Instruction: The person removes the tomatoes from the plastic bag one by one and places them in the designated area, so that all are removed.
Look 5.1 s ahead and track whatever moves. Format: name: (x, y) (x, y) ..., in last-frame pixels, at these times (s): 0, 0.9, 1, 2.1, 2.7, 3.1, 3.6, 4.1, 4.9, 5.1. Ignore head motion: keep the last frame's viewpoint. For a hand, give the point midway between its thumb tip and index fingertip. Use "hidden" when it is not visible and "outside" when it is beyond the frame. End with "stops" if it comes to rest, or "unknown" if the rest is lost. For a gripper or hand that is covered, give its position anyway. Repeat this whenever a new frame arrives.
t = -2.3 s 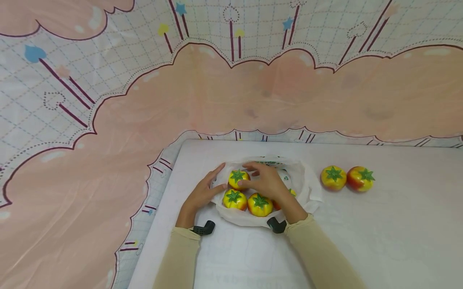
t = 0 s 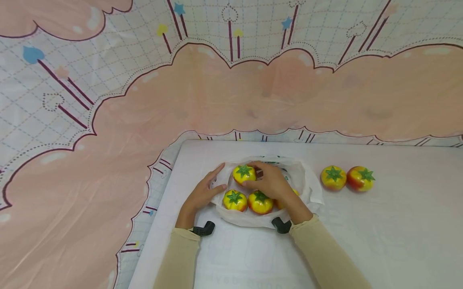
yellow-red tomato: (245, 175) (254, 169) (256, 168) (283, 161) (298, 157) (308, 156) (326, 152) (348, 153) (381, 159) (387, 163)
right hand: (240, 175) (250, 169) (251, 169) (280, 161) (296, 156) (306, 154) (324, 151) (346, 152) (383, 159) (390, 163)

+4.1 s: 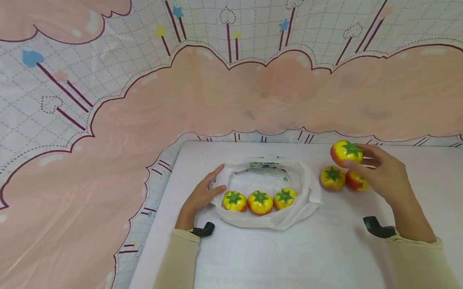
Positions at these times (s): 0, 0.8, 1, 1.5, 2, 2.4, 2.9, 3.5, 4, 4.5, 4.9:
yellow-red tomato: (347, 153) (379, 159) (385, 162) (389, 170) (387, 176) (385, 179) stops
right hand: (345, 153) (382, 159) (388, 162) (393, 170) (392, 177) (388, 179) (387, 179) (387, 179) (387, 179) (388, 178) (392, 171)

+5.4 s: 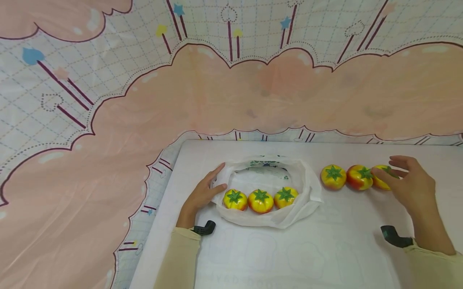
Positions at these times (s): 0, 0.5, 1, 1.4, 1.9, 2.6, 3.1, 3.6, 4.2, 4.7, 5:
right hand: (380, 162) (352, 158) (322, 156) (300, 157) (272, 163) (246, 178) (232, 187) (228, 193) stops

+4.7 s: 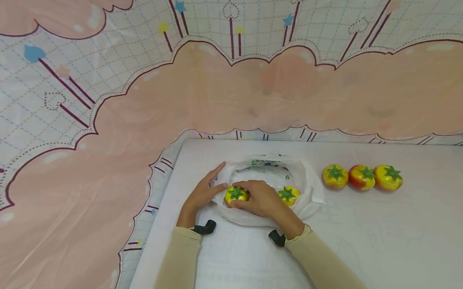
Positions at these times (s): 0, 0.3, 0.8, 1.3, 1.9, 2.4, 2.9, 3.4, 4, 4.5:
yellow-red tomato: (237, 197) (236, 197) (236, 195) (238, 191) (242, 186) (253, 179) (272, 174) (290, 173) (317, 172) (334, 178)
right hand: (227, 194) (227, 195) (227, 194) (229, 191) (233, 187) (245, 179) (264, 172) (282, 170) (312, 169) (329, 175)

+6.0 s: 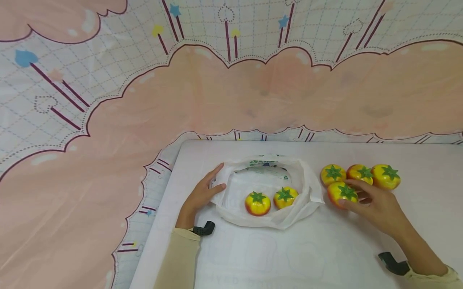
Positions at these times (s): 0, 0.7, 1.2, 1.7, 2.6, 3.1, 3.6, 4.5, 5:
yellow-red tomato: (342, 194) (343, 201) stops
right hand: (337, 192) (336, 197) (336, 199) (336, 198) (336, 199) (337, 195) (340, 188) (313, 179) (293, 185)

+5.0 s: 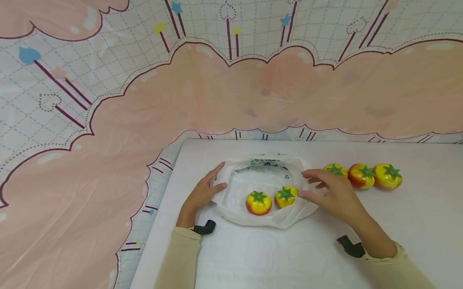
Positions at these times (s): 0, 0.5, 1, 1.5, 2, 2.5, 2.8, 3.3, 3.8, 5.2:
yellow-red tomato: (258, 202) (258, 202) (258, 202) (258, 202) (258, 202) (258, 202) (258, 202) (257, 203) (253, 200) (248, 198)
right hand: (294, 184) (287, 180) (280, 176) (265, 182) (254, 187) (251, 193) (250, 197) (249, 200) (245, 200) (240, 197)

